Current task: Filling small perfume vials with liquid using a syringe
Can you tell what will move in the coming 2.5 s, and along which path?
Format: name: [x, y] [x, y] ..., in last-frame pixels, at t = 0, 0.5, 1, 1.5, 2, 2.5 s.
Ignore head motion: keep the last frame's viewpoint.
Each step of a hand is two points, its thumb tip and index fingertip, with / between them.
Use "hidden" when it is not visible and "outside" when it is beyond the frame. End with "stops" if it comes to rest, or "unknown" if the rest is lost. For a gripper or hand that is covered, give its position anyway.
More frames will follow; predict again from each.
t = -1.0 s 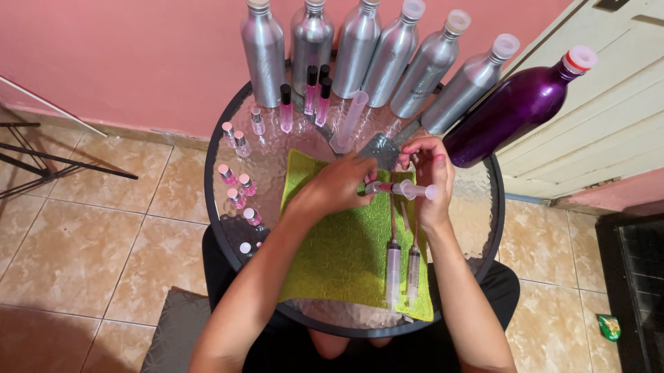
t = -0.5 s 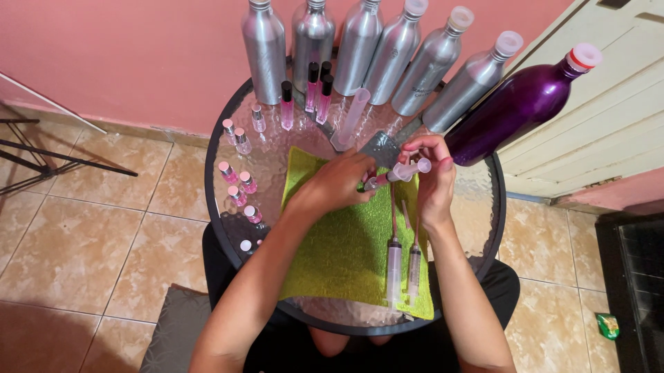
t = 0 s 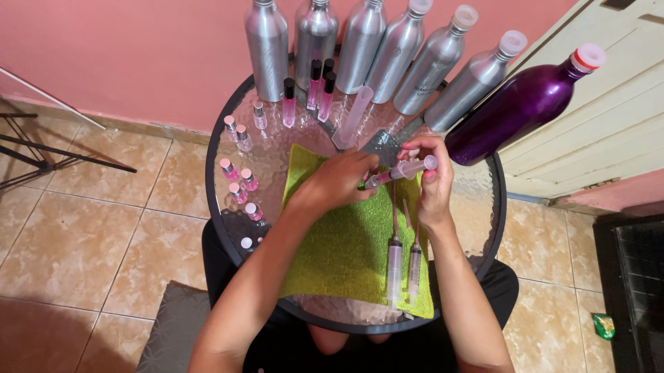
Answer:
small clear syringe with pink liquid: [404, 170] [409, 179] [413, 180] stops
left hand: [371, 197]/[373, 174] [373, 201]/[374, 175] [397, 173]/[405, 157] [400, 171]/[396, 166] stops
right hand: [433, 171]/[406, 144] [423, 179]/[404, 148] [395, 174]/[399, 149] [398, 167]/[397, 147] [397, 172]/[396, 148] [403, 174]/[397, 150]

